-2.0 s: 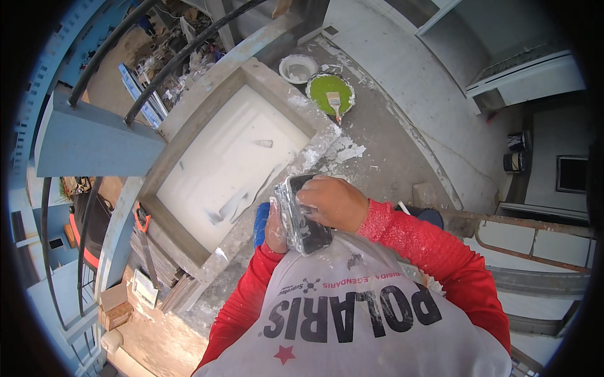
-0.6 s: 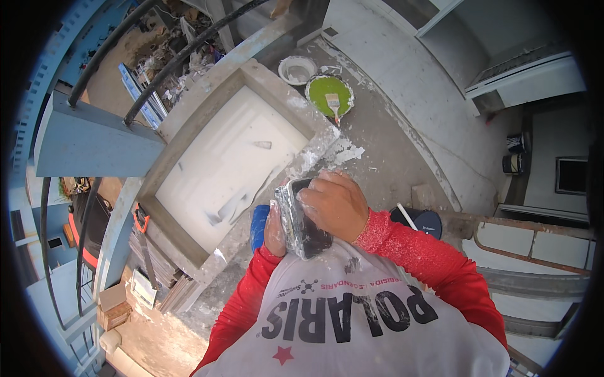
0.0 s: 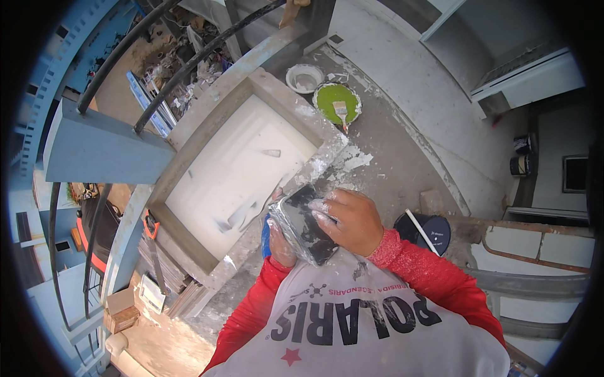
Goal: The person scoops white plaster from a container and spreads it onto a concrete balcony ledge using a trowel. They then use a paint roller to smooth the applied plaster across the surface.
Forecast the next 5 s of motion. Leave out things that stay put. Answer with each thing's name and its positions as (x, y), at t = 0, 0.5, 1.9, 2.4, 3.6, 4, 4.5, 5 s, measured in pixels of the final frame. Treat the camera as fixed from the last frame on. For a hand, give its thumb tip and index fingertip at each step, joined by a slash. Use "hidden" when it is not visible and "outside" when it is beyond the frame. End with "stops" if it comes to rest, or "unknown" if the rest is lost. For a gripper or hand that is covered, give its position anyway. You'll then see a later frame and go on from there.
small black plastic tray: (304, 224) (287, 208) (293, 161) (282, 145) (278, 133) (283, 150) (279, 128) (269, 141)
small paint-stained scraper knife: hidden (349, 201) (333, 151) stops
left hand: (266, 219)/(279, 190) (258, 210)/(257, 184) (289, 187)/(284, 185) (293, 193)/(287, 191) (296, 193)/(291, 191) stops
right hand: (321, 219)/(317, 209) (350, 208)/(343, 198) (299, 161)/(301, 159) (290, 150)/(283, 142) (281, 137)/(281, 126) (288, 148)/(289, 141) (282, 136)/(283, 121) (274, 143)/(274, 134)

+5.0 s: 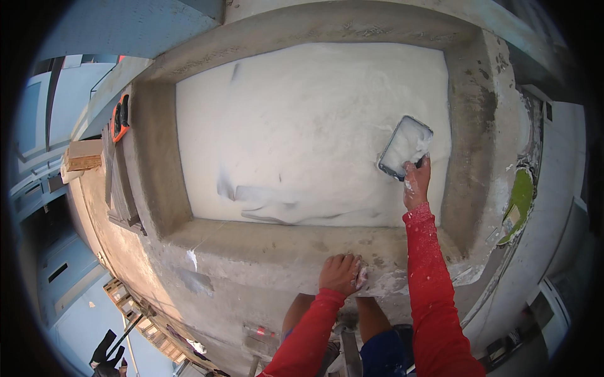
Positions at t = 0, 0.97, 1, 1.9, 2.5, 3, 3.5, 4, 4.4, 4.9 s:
small black plastic tray: (405, 148) (395, 220) (397, 211) (370, 197) (416, 166) (387, 218) (507, 199) (512, 198) stops
left hand: (361, 272)/(358, 258) (338, 232)/(334, 230) (336, 235)/(332, 234) (338, 236)/(339, 230) (338, 212)/(334, 208) (377, 213)/(380, 199) (370, 210)/(369, 188) (372, 212)/(363, 180) (345, 208)/(368, 193) (385, 216)/(368, 184)
right hand: (409, 162)/(421, 145) (380, 242)/(420, 228) (386, 232)/(423, 216) (369, 219)/(397, 189) (421, 178)/(436, 159) (396, 237)/(428, 216) (509, 218)/(516, 213) (416, 150)/(413, 152) (357, 218)/(365, 194) (433, 162)/(436, 161)

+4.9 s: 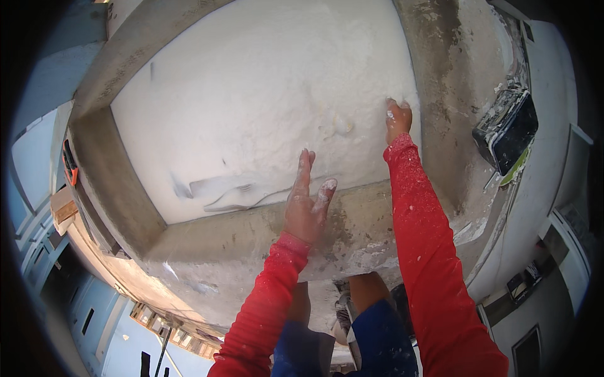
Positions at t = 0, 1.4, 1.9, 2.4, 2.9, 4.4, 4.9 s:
yellow-striped roller sleeve: (342, 124) (323, 116) (317, 156) (317, 169) (316, 170) (339, 166) (346, 147)
white wire paint roller frame: hidden hidden (266, 128) (270, 120) (264, 135) (295, 125) hidden
left hand: (334, 184)/(304, 150) (305, 150)/(305, 150) (292, 110)/(297, 114) (287, 116)/(291, 121) (295, 142)/(294, 132) (342, 137)/(320, 127) (289, 149)/(278, 141)
right hand: (392, 102)/(397, 100) (322, 135)/(339, 116) (324, 196)/(339, 157) (362, 142)/(379, 136) (370, 129)/(378, 130) (356, 146)/(363, 137) (336, 148)/(349, 141)

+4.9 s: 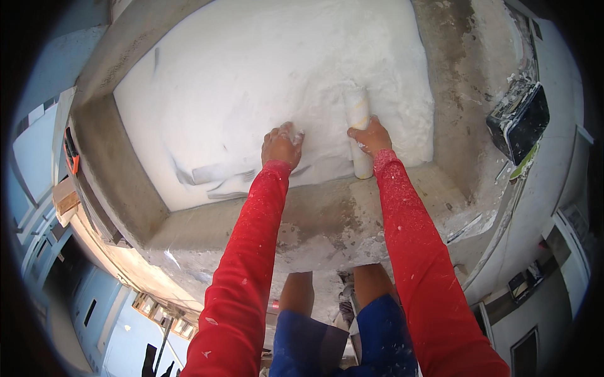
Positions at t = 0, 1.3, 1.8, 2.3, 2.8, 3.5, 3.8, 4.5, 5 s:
yellow-striped roller sleeve: (359, 132) (358, 186) (352, 219) (324, 211) (348, 237) (313, 214) (308, 243) (312, 236) (322, 225)
white wire paint roller frame: hidden (254, 239) (257, 250) (231, 249) (263, 241) (244, 266) (273, 343) (368, 314) (381, 281)
left hand: (299, 132)/(288, 123) (352, 258)/(338, 249) (347, 290)/(332, 283) (328, 281)/(308, 282) (333, 302)/(318, 297) (307, 302)/(303, 291) (239, 259)/(243, 224) (306, 188)/(316, 202) (329, 219)/(316, 223)
right hand: (348, 132)/(362, 126) (403, 204)/(406, 181) (373, 169)/(358, 173) (330, 162)/(325, 162) (361, 184)/(358, 178) (331, 239)/(307, 224) (308, 322)/(287, 278) (312, 310)/(338, 295) (323, 298)/(334, 289)

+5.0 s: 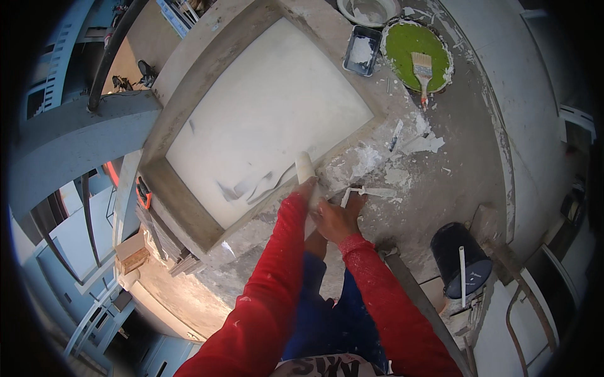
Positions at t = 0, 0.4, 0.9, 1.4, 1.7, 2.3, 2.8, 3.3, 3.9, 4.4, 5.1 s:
yellow-striped roller sleeve: (307, 177) (294, 167) (281, 159) (270, 151) (255, 145) (272, 145) (272, 145) (272, 145) (272, 145) (272, 145) hidden
white wire paint roller frame: (349, 191) (350, 183) (356, 229) (405, 237) (403, 218) (394, 180) (412, 195) (410, 200) (355, 207) (205, 270) (204, 254)
left hand: (313, 175)/(312, 186) (309, 166)/(299, 174) (308, 157)/(293, 166) (277, 145)/(276, 158) (260, 142)/(256, 157) (302, 151)/(309, 146) (364, 148)/(368, 141) (382, 161)/(382, 149) (321, 212)/(311, 200) (202, 295)/(195, 292) (301, 329)/(302, 331)
right hand: (311, 211)/(319, 206) (306, 203)/(309, 199) (326, 244)/(331, 242) (416, 264)/(419, 267) (423, 242)/(424, 246) (418, 198)/(426, 198) (439, 216)/(436, 216) (431, 217)/(421, 221) (344, 244)/(337, 238) (256, 277)/(255, 269) (230, 264)/(227, 254)

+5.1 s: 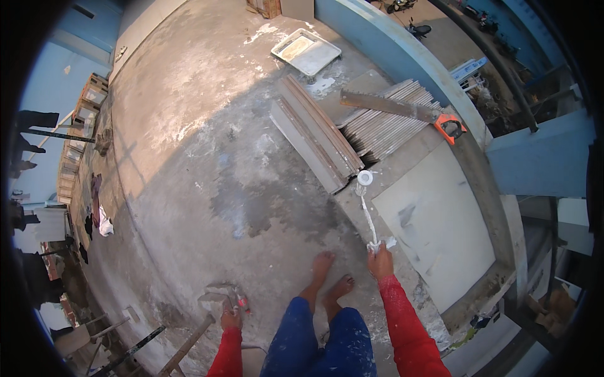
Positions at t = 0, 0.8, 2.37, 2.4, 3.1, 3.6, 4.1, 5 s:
white wire paint roller frame: (363, 193) (367, 194) (364, 195) (366, 197) (402, 214) (422, 223) (421, 210) (359, 182)
left hand: (237, 306)/(225, 302) (246, 318)/(236, 314) (245, 303)/(238, 299) (245, 302)/(238, 297) (241, 292)/(235, 287) (235, 319)/(228, 313) (252, 330)/(245, 322) (268, 322)/(262, 322)
right hand: (370, 249)/(379, 242) (371, 247)/(378, 243) (372, 282)/(369, 281) (375, 286)/(370, 286) (405, 273)/(402, 272) (424, 243)/(423, 247) (425, 236)/(422, 240) (378, 246)/(383, 240)

